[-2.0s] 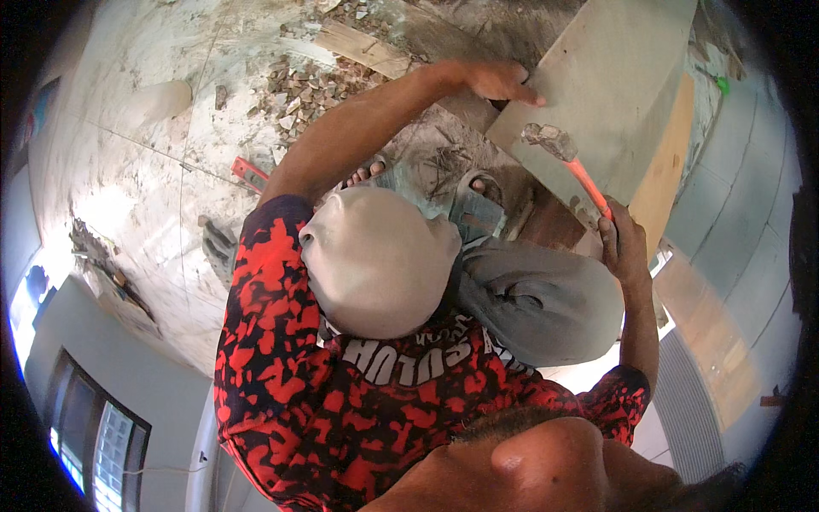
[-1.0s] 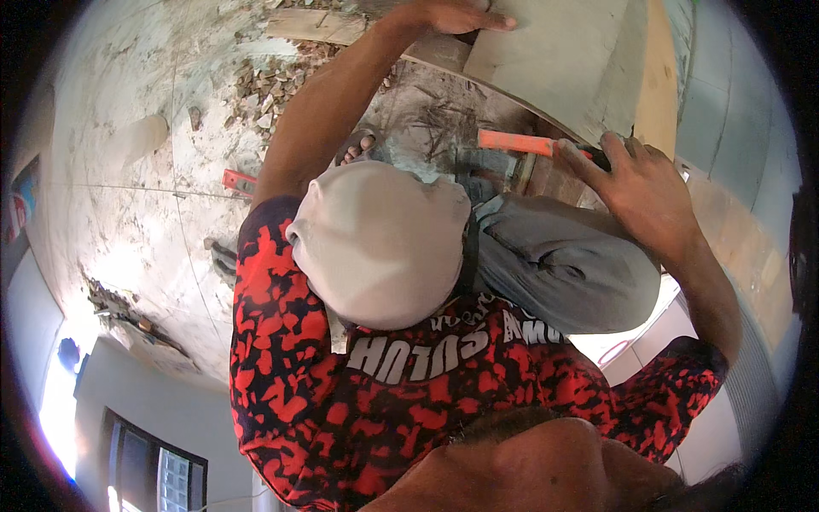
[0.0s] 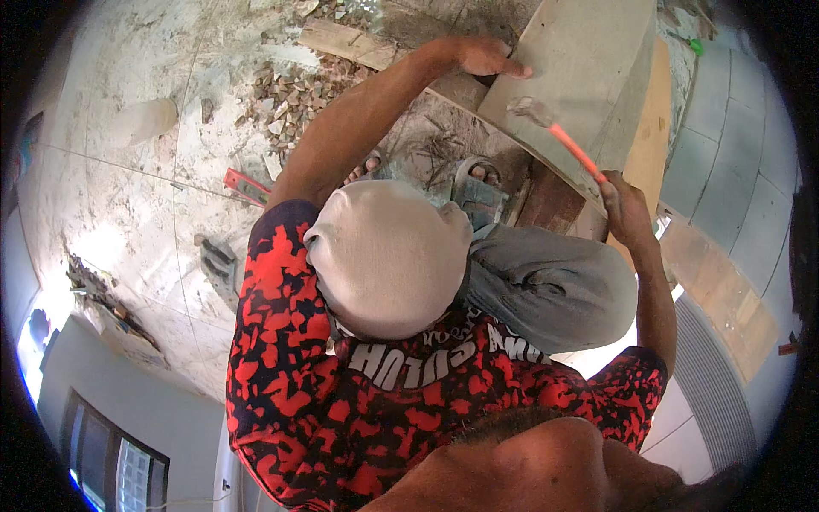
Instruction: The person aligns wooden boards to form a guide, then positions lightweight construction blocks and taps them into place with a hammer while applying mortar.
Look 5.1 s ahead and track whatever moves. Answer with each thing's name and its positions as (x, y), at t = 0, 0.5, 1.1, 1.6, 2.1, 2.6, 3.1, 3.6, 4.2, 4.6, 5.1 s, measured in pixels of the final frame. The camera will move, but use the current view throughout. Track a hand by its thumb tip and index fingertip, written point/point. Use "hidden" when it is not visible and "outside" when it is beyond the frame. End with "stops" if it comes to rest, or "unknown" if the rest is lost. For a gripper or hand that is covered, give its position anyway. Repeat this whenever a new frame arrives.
orange-handled claw hammer: (571, 146) (603, 155) (573, 138) (701, 249) (609, 171) (609, 175) (620, 199) (595, 168) (573, 145) (677, 228) (554, 137)
right hand: (609, 185)/(605, 180) (614, 191)/(611, 179) (607, 184)/(608, 179) (617, 201)/(615, 186) (605, 197)/(605, 191) (597, 192)/(595, 184) (597, 187)/(598, 176) (599, 199)/(602, 188) (601, 186)/(602, 182) (602, 200)/(605, 187) (592, 182)/(593, 176)

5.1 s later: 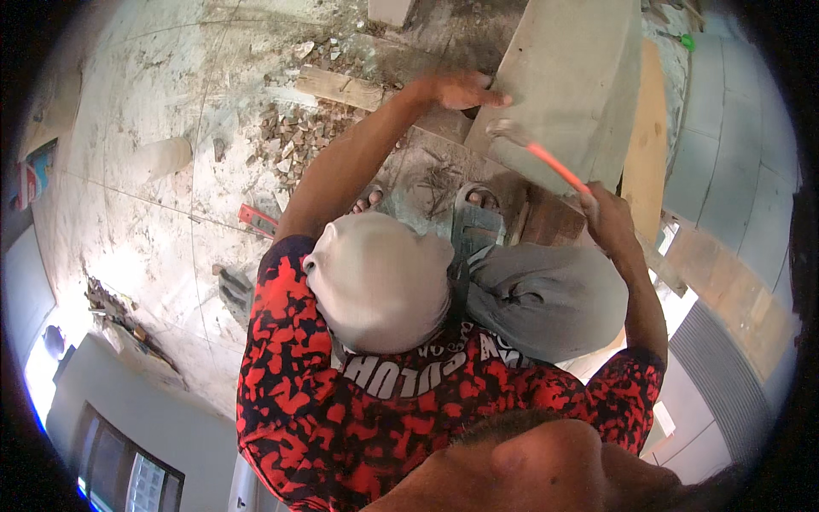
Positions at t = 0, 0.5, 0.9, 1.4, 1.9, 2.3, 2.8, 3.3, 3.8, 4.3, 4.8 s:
orange-handled claw hammer: (548, 160) (546, 171) (643, 168) (615, 175) (605, 202) (578, 245) (558, 246) (565, 238) (596, 238) (603, 224) (611, 238)
small metal nail: hidden hidden hidden hidden hidden hidden (567, 129) (563, 131) (557, 178) stops
left hand: (511, 106)/(492, 95) (509, 103)/(485, 87) (428, 174)/(427, 162) (430, 176)/(435, 165) (427, 186)/(425, 180) (541, 154)/(539, 146) (567, 137)/(564, 130) (560, 131)/(557, 125) (552, 173)/(550, 167) (551, 177)/(550, 166) (550, 182)/(550, 168)
right hand: (587, 202)/(588, 195) (579, 206)/(587, 198) (638, 214)/(622, 223) (616, 214)/(602, 222) (607, 243)/(593, 245) (594, 269)/(603, 260) (591, 276)/(598, 256) (596, 269)/(607, 251) (610, 274)/(606, 266) (617, 267)/(610, 256) (619, 270)/(617, 253)

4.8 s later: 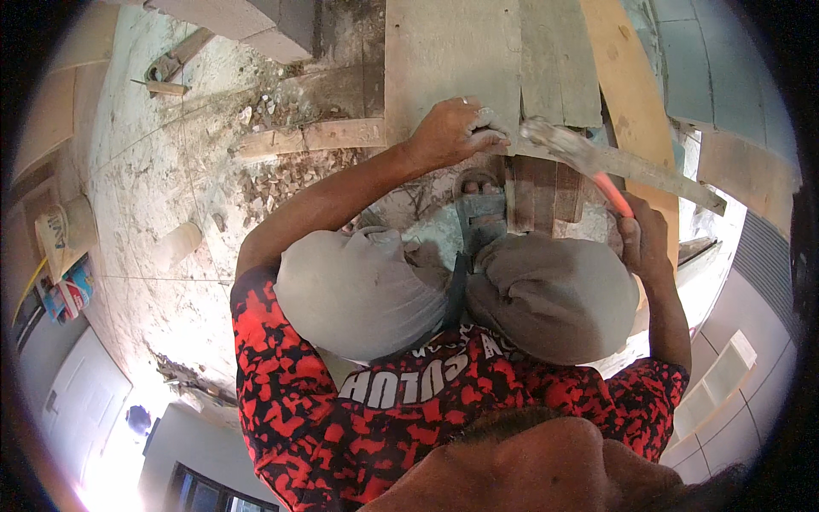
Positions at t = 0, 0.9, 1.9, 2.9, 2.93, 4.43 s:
orange-handled claw hammer: (599, 179) (625, 169) (590, 159) (604, 140) (608, 131) (599, 4)
left hand: (501, 144)/(497, 128) (464, 116)/(456, 100) (416, 81)/(377, 78) (413, 79)/(373, 80) (413, 79)/(374, 79) (419, 62)/(377, 67)
right hand: (618, 216)/(614, 194) (633, 214)/(630, 206) (621, 202)/(622, 199) (652, 165)/(653, 175) (654, 167)/(654, 174) (577, 13)/(558, 11)

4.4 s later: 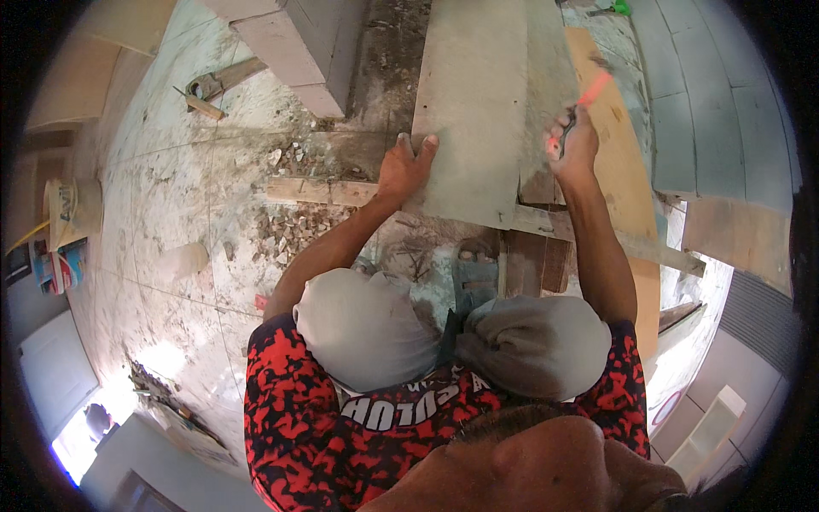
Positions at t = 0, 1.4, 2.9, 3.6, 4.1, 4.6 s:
orange-handled claw hammer: (591, 92) (571, 111) (635, 244) (658, 237) (639, 264) (583, 229)
right hand: (571, 102)/(557, 100) (572, 145)/(557, 151) (622, 281)/(613, 262) (614, 263)/(609, 263) (599, 271)/(592, 263) (591, 262)/(599, 254)

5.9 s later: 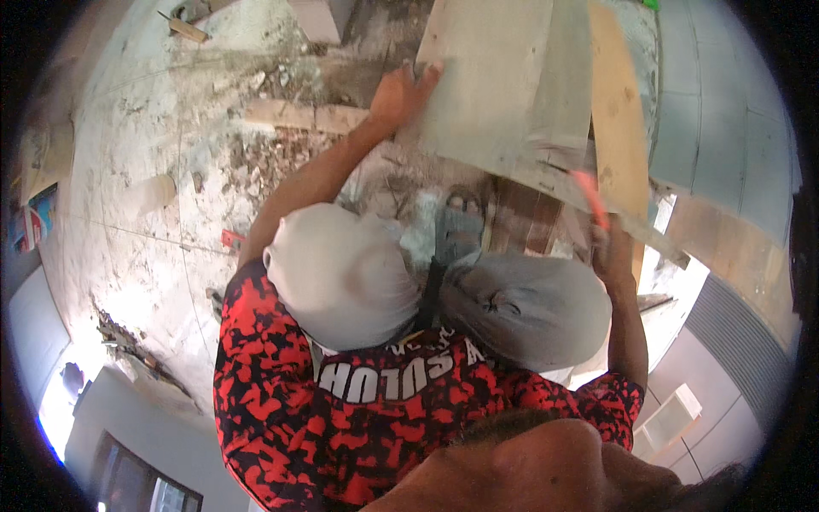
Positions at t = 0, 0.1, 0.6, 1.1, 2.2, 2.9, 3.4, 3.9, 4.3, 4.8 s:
orange-handled claw hammer: (587, 189) (666, 281) (550, 196) (599, 238) (539, 258) hidden hidden hidden hidden hidden
long grey plywood board: (482, 77) (482, 77) (482, 77) (482, 77) (482, 77) (482, 77) (494, 1) outside outside hidden
narrow wooden batten: (531, 175) (531, 175) (531, 175) (531, 175) (531, 175) (531, 175) (366, 127) (359, 125) (366, 114) (99, 93)
left hand: (441, 66)/(404, 70) (445, 70)/(408, 73) (442, 64)/(405, 70) (437, 69)/(405, 70) (409, 79)/(391, 74) (337, 67)/(329, 54) (237, 115)/(252, 108) (242, 109)/(258, 101) (193, 102)/(219, 85) unknown
right hand: (587, 226)/(595, 218) (594, 244)/(592, 232) (576, 227)/(583, 219) (580, 270)/(582, 269) (514, 281)/(520, 284) (550, 73)/(567, 69) (525, 54)/(535, 56) (524, 34)/(538, 42) (575, 26)/(580, 35) unknown

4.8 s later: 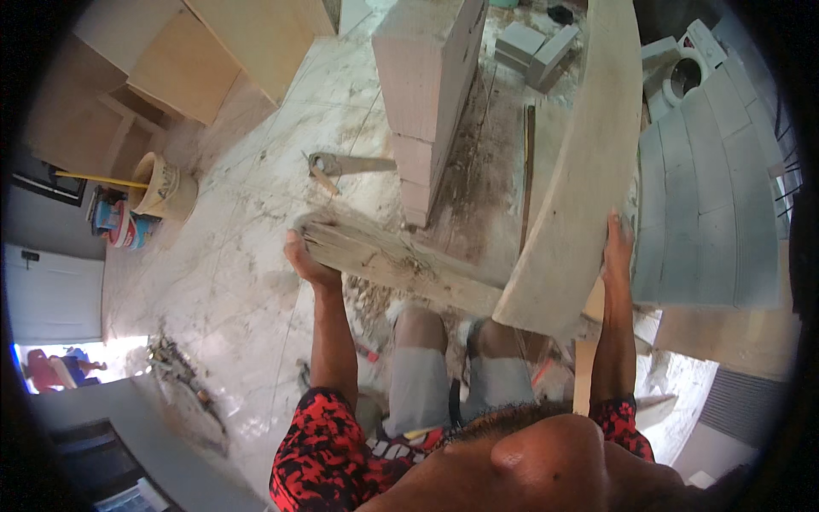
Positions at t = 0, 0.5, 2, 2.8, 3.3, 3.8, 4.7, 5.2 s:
long grey plywood board: (589, 173) (647, 91) (476, 67) (457, 72) (464, 80) (457, 90) (458, 59) (470, 51)
narrow wooden batten: (416, 273) (238, 372) (320, 124) (274, 130) (289, 153) (277, 168) (257, 111) (319, 118)
right hand: (615, 209)/(612, 210) (689, 141)/(650, 143) (494, 93)/(460, 102) (472, 86)/(445, 89) (474, 107)/(449, 109) (474, 110)/(447, 115) (463, 69)/(447, 97) (471, 64)/(469, 88)

